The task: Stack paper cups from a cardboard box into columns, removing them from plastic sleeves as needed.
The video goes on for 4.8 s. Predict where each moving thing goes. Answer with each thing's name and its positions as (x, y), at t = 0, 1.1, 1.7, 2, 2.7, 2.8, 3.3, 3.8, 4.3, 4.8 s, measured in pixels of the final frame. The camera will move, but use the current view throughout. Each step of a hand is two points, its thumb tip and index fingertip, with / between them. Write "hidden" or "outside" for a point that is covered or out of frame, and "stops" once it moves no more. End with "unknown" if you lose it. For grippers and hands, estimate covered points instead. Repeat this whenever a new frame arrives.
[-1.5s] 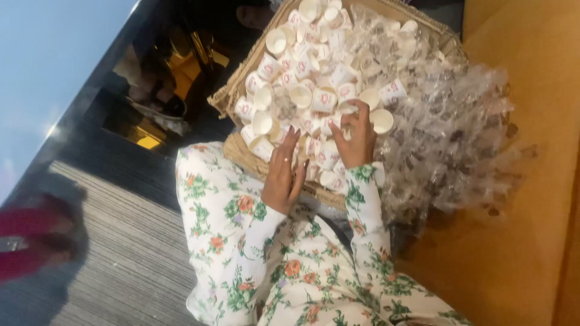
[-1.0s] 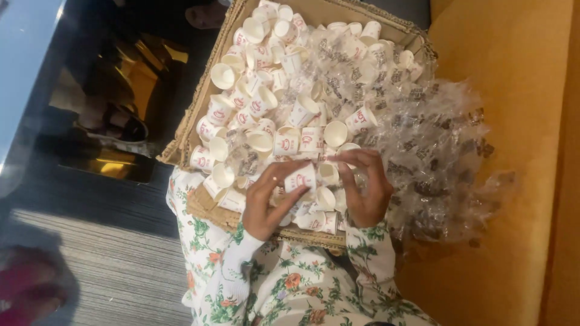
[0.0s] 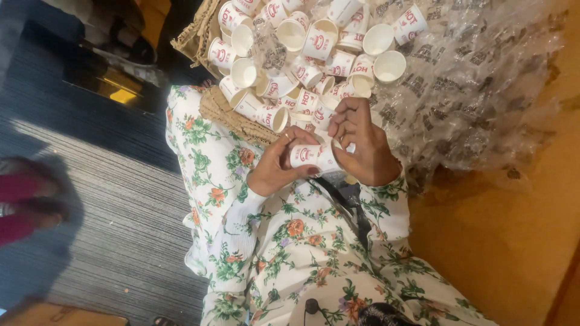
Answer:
stack of white paper cups: (310, 157) (288, 147) (295, 144) (304, 140) (287, 140) (290, 146) (281, 135) (278, 147) (274, 127) (256, 124)
white paper cup with red print: hidden (339, 141) (315, 135) hidden hidden hidden hidden hidden hidden hidden
white paper cup with red print: hidden hidden hidden hidden (353, 106) (321, 132) hidden hidden hidden hidden
left hand: (315, 173)/(313, 144) (292, 146)/(297, 131) (303, 152)/(297, 104) (315, 153)/(323, 116) (298, 152)/(286, 102) (304, 156)/(290, 102) (284, 145)/(291, 111) (280, 147)/(289, 122) (281, 130)/(277, 86) (251, 123)/(259, 99)
right hand: (330, 145)/(335, 112) (328, 142)/(319, 134) (325, 142)/(322, 135) (337, 141)/(323, 140) (366, 116)/(364, 113) (336, 138)/(332, 133) (325, 123)/(315, 113) (309, 114)/(314, 103) (307, 127)/(301, 117) (295, 137)/(286, 114)

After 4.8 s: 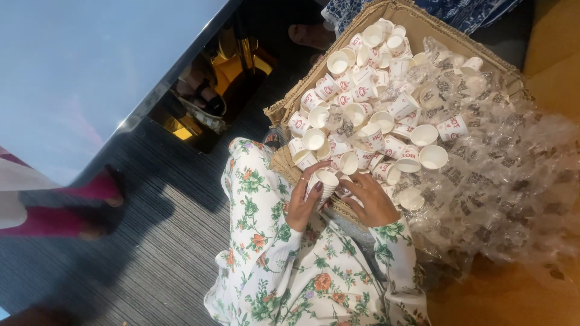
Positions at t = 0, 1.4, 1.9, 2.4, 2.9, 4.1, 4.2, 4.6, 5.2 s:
stack of white paper cups: (322, 185) (321, 194) (298, 195) (303, 197) (304, 202) (298, 202) stops
white paper cup with red print: hidden hidden hidden hidden hidden (319, 177) (312, 193) hidden hidden
left hand: (320, 184)/(326, 164) (324, 196)/(315, 166) (295, 194)/(300, 174) (305, 199)/(300, 170) (303, 203)/(305, 192) (301, 204)/(299, 191) (297, 204)/(298, 191) (290, 204)/(292, 192) (290, 199)/(295, 189)
right hand: (345, 199)/(341, 178) (375, 176)/(371, 177) (348, 174)/(343, 169) (351, 184)/(361, 171) (354, 165)/(350, 160) (334, 186)/(332, 179) (331, 201)/(322, 194) (306, 165)/(300, 153) (317, 197)/(314, 192)

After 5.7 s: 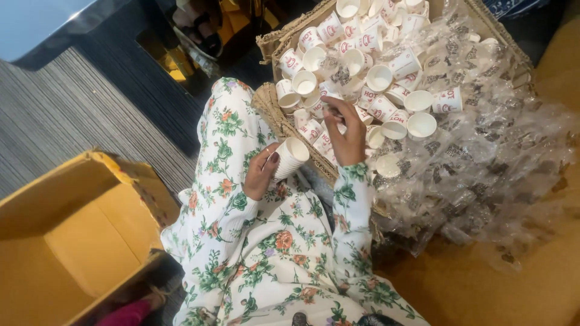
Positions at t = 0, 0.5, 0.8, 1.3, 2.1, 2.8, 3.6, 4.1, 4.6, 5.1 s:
white paper cup with red print: (331, 93) (318, 148) hidden hidden hidden hidden hidden hidden hidden hidden
left hand: (277, 154)/(288, 147) (291, 159)/(293, 150) (279, 150)/(291, 146) (275, 145)/(285, 140) (269, 143)/(280, 140) (272, 145)/(284, 144) (270, 145)/(284, 145) (264, 142)/(278, 142) stops
right hand: (326, 113)/(325, 98) (323, 156)/(334, 137) (324, 121)/(321, 112) (327, 141)/(327, 136) (313, 107)/(314, 94) (305, 108)/(306, 93) (317, 119)/(311, 114) (332, 115)/(327, 110) (302, 65)/(308, 47) (320, 97)/(327, 96)

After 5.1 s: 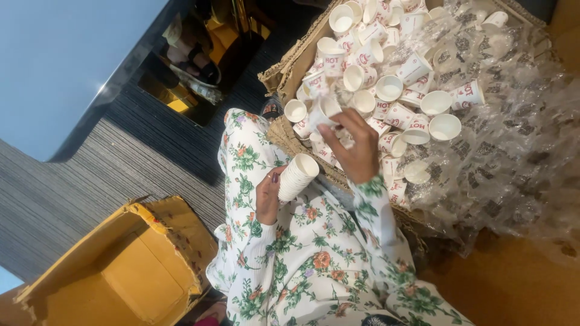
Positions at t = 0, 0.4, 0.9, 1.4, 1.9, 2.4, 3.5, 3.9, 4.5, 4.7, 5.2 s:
stack of white paper cups: (296, 177) (340, 182) (439, 164) (467, 156) (440, 144) (448, 157) (461, 160) (413, 162) (467, 155) (458, 154) (441, 150)
white paper cup with red print: hidden hidden hidden hidden hidden hidden hidden hidden (393, 131) (391, 116) (446, 147)
left hand: (275, 173)/(290, 168) (315, 176)/(324, 173) (399, 164)/(403, 152) (383, 159)/(385, 147) (315, 197)/(314, 184) (291, 206)/(290, 192) (334, 127)/(336, 102) (383, 151)/(405, 120) (389, 148)/(393, 134) (390, 135)/(392, 126) (436, 182)/(453, 169)
right hand: (321, 127)/(327, 122) (363, 184)/(360, 175) (403, 184)/(428, 160) (438, 163)/(501, 154) (411, 161)/(469, 149) (396, 158)/(434, 142) (427, 169)/(448, 151) (392, 155)/(420, 141) (419, 163)/(458, 143) (414, 164)/(448, 147) (429, 167)/(418, 166)

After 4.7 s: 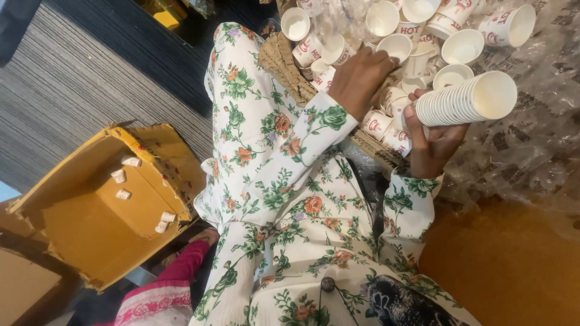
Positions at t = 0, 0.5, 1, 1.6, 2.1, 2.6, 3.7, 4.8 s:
stack of white paper cups: (464, 101) (446, 95) (453, 96) (409, 94) (458, 94) (444, 102) (431, 106) (440, 139)
clear plastic sleeve: hidden hidden hidden hidden (366, 79) (361, 74) (333, 76) (352, 62)
white paper cup with red print: (394, 50) (451, 89) hidden hidden hidden hidden hidden hidden
white paper cup with red print: hidden hidden (367, 27) (418, 67) hidden hidden hidden hidden
left hand: (389, 75)/(394, 63) (431, 131)/(454, 116) (352, 63)/(368, 42) (413, 92)/(419, 76) (357, 74)/(352, 52) (329, 82)/(324, 71) (280, 97)/(284, 89) (349, 111)/(345, 99)
right hand: (411, 111)/(454, 91) (428, 115)/(416, 113) (402, 111)/(451, 86) (378, 115)/(411, 88) (402, 110)/(451, 84) (390, 124)/(418, 95) (383, 129)/(421, 88) (380, 127)/(415, 94)

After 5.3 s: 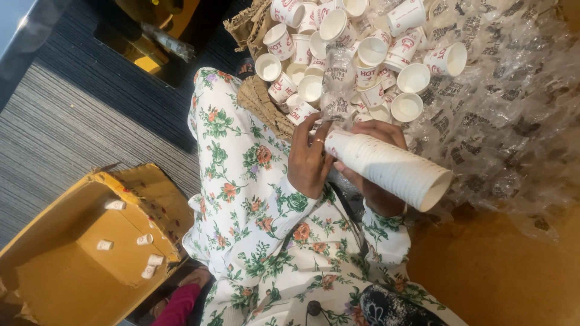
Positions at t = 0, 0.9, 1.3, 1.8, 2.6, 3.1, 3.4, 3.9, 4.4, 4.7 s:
stack of white paper cups: (388, 168) (374, 163) (363, 160) (362, 157) (373, 140) (351, 139) (346, 138) (320, 137) (316, 130) (315, 130)
clear plastic sleeve: (338, 89) (338, 84) (340, 80) (337, 79) (362, 66) (347, 70) (330, 69) (296, 77) (294, 70) (294, 70)
left hand: (333, 148)/(328, 123) (368, 200)/(344, 122) (357, 205)/(340, 117) (364, 211)/(338, 117) (367, 197)/(350, 132) (346, 182)/(336, 124) (324, 157)/(326, 131) (300, 159)/(299, 157) (301, 153)/(294, 143) (318, 155)/(298, 143)
right hand: (339, 160)/(359, 128) (344, 155)/(365, 116) (354, 146)/(378, 123) (376, 134)/(379, 128) (393, 136)/(397, 137) (375, 155)/(376, 130) (351, 168)/(366, 132) (328, 158)/(338, 141) (326, 152)/(337, 139) (322, 154)/(334, 141)

